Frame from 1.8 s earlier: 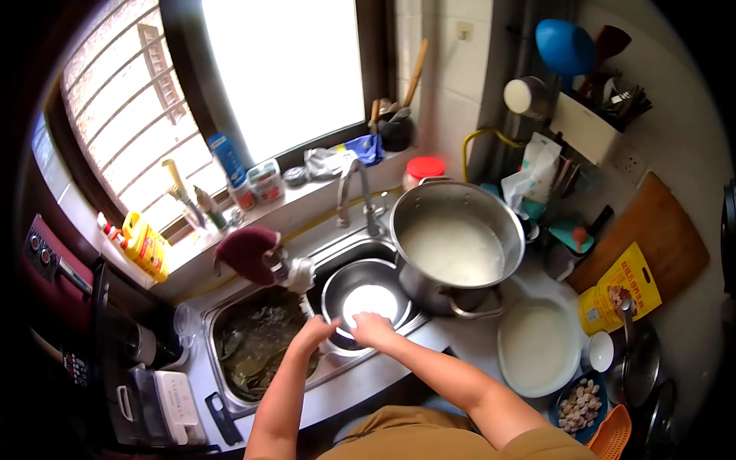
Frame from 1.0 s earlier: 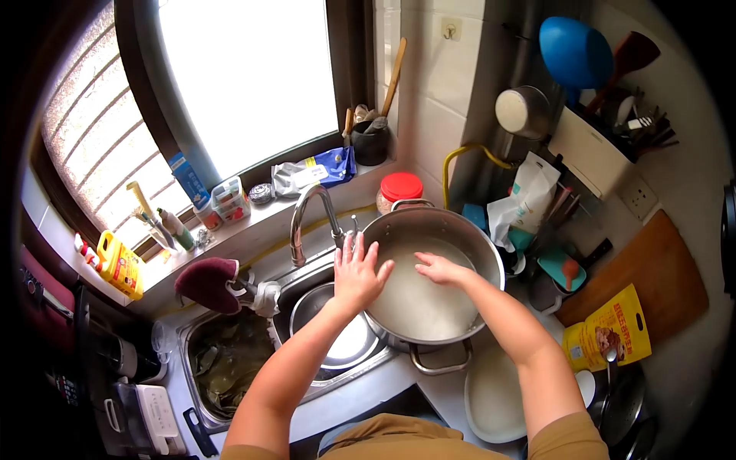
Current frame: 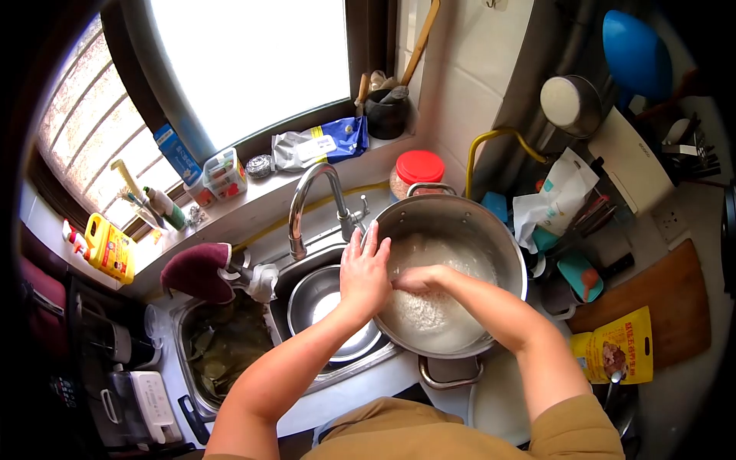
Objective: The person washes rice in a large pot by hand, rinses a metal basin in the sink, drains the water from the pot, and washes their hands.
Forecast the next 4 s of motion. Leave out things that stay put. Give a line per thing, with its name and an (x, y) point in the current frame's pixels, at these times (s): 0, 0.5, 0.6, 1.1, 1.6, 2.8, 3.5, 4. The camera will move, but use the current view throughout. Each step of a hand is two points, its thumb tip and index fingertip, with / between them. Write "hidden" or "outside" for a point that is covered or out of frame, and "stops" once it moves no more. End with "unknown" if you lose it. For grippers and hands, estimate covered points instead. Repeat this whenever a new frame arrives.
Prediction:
right hand: (387, 287)/(389, 287) (449, 328)/(442, 323) (449, 342)/(441, 341) (417, 335)/(427, 333) (414, 275)/(420, 271) (421, 292)/(426, 302) (408, 243)/(407, 243) (381, 271)/(381, 268)

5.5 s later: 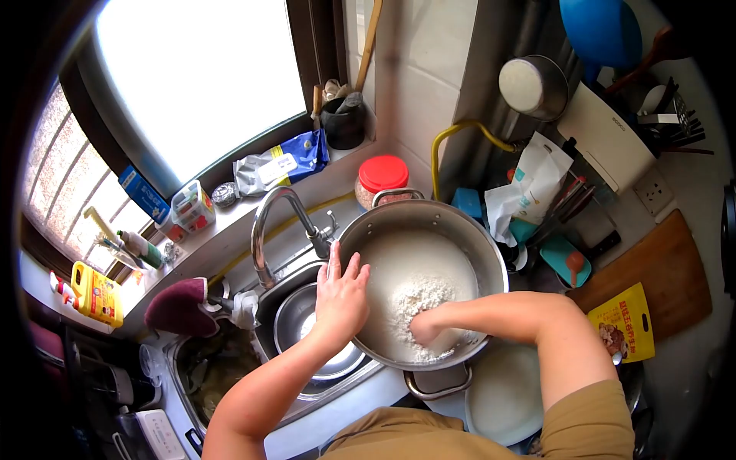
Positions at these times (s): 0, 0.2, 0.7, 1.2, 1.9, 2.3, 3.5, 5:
right hand: (429, 341)/(432, 334) (402, 322)/(410, 318) (396, 267)/(389, 263) (391, 301)/(395, 302) (412, 352)/(389, 345) (404, 307)/(398, 297) (398, 287)/(402, 301) (393, 271)/(388, 265)

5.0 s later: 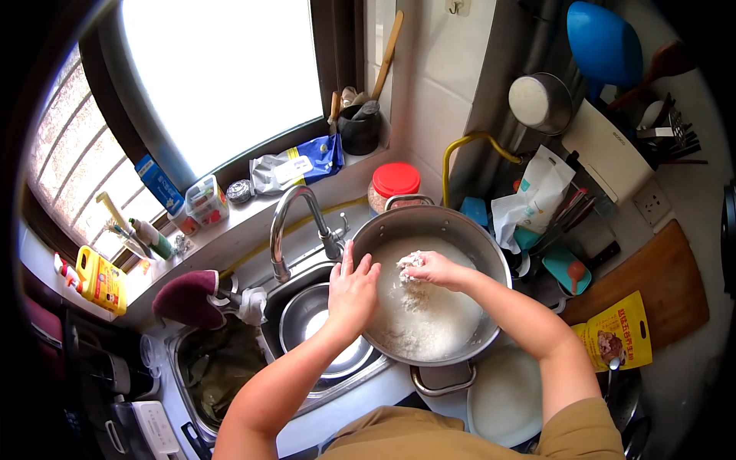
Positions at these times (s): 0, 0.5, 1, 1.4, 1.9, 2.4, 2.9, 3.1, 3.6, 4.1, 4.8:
left hand: (368, 285)/(376, 264) (367, 286)/(375, 265) (367, 287)/(375, 268) (366, 284)/(373, 268) (359, 277)/(367, 261) (304, 332)/(301, 315) (294, 327)/(293, 315) (290, 314)/(293, 304) (288, 291)/(297, 289) (293, 288)/(300, 286) (318, 301)/(328, 300)
right hand: (403, 272)/(398, 267) (411, 298)/(410, 278) (419, 292)/(418, 275) (437, 220)/(415, 242) (422, 279)/(422, 272) (386, 278)/(386, 271) (329, 227)/(333, 223) (338, 207)/(333, 210) (338, 210)/(348, 215) (313, 286)/(305, 287) (315, 304)/(318, 296)

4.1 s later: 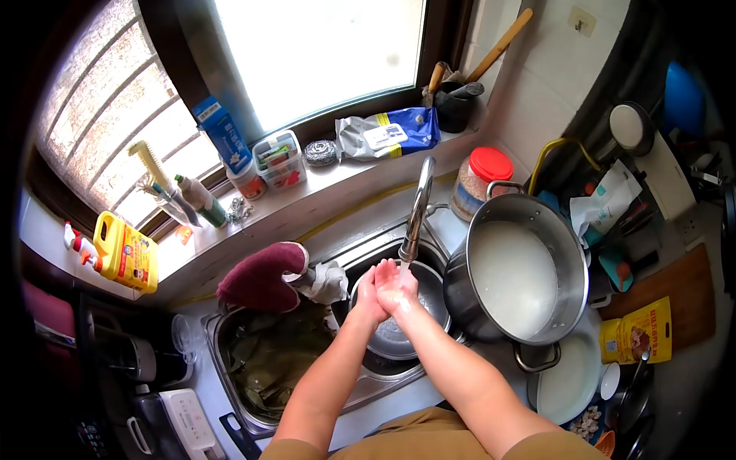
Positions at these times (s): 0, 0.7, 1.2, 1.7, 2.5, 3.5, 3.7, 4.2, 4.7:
stainless steel basin: (400, 313) (400, 313) (400, 313) (400, 313) (400, 313) (398, 305) (396, 317) (360, 367) (370, 360)
left hand: (376, 265)/(386, 263) (389, 278)/(401, 277) (379, 290)/(388, 291) (387, 284)/(402, 287) (435, 292)/(442, 285) (371, 340)/(362, 330) (364, 354)/(361, 343) (308, 409)/(328, 401) (308, 402)/(329, 393)
right hand: (399, 264)/(393, 264) (393, 282)/(393, 273) (421, 213)/(447, 198) (406, 232)/(426, 215) (426, 298)/(415, 278) (426, 333)/(432, 319) (436, 340)/(441, 327) (431, 362)/(430, 364) (438, 355)/(434, 354)

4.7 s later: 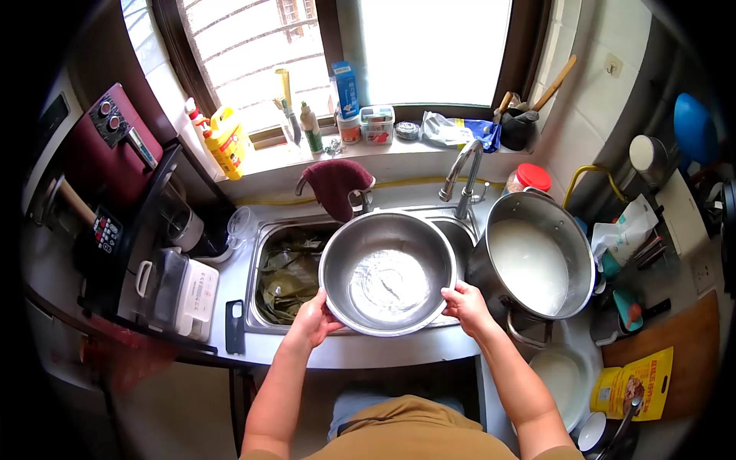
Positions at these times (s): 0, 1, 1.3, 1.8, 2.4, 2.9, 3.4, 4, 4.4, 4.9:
stainless steel basin: (388, 273) (383, 252) (399, 243) (405, 234) (411, 234) (413, 235) (412, 238) (404, 236) stops
left hand: (321, 288)/(340, 294) (338, 247)/(347, 233) (383, 227)/(387, 209) (443, 224)/(438, 199) (453, 230)/(449, 209) (454, 235)/(452, 215) (453, 243)/(453, 221) (442, 254)/(444, 232) (438, 260)/(440, 238) (439, 268)/(441, 246)
right hand: (443, 290)/(440, 291) (417, 301)/(416, 298) (414, 296)/(415, 294) (399, 287)/(395, 287) (394, 281)/(390, 282) (393, 286)/(393, 288) (390, 286)/(391, 291) (383, 282)/(378, 289) (384, 280)/(379, 288) (389, 275)/(382, 282)

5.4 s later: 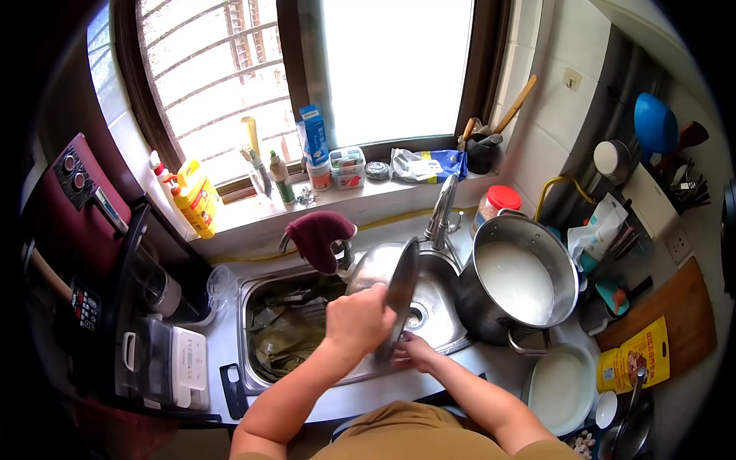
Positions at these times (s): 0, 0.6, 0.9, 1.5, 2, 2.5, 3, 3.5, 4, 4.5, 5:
stainless steel basin: (385, 293) (396, 302) (395, 311) (395, 299) (392, 266) (418, 263) (410, 257) (409, 269) (395, 281) (401, 281) (423, 289)
left hand: (384, 306)/(376, 305) (334, 299)/(302, 283) (341, 306)/(349, 302) (374, 290)/(375, 278) (348, 256)/(352, 249) (385, 249)/(391, 245) (376, 244)/(382, 241) (369, 256)/(375, 251) (346, 261)/(358, 259) (366, 255)/(380, 253) (394, 256)/(411, 263)
right hand: (393, 341)/(396, 334) (451, 304)/(453, 289) (449, 336)/(454, 306) (468, 217)/(461, 212) (463, 218)/(459, 219) (464, 220)/(461, 220) (463, 226)/(462, 223) (457, 218)/(456, 216) (466, 212)/(465, 211) (424, 335)/(442, 285) (450, 325)/(463, 295)

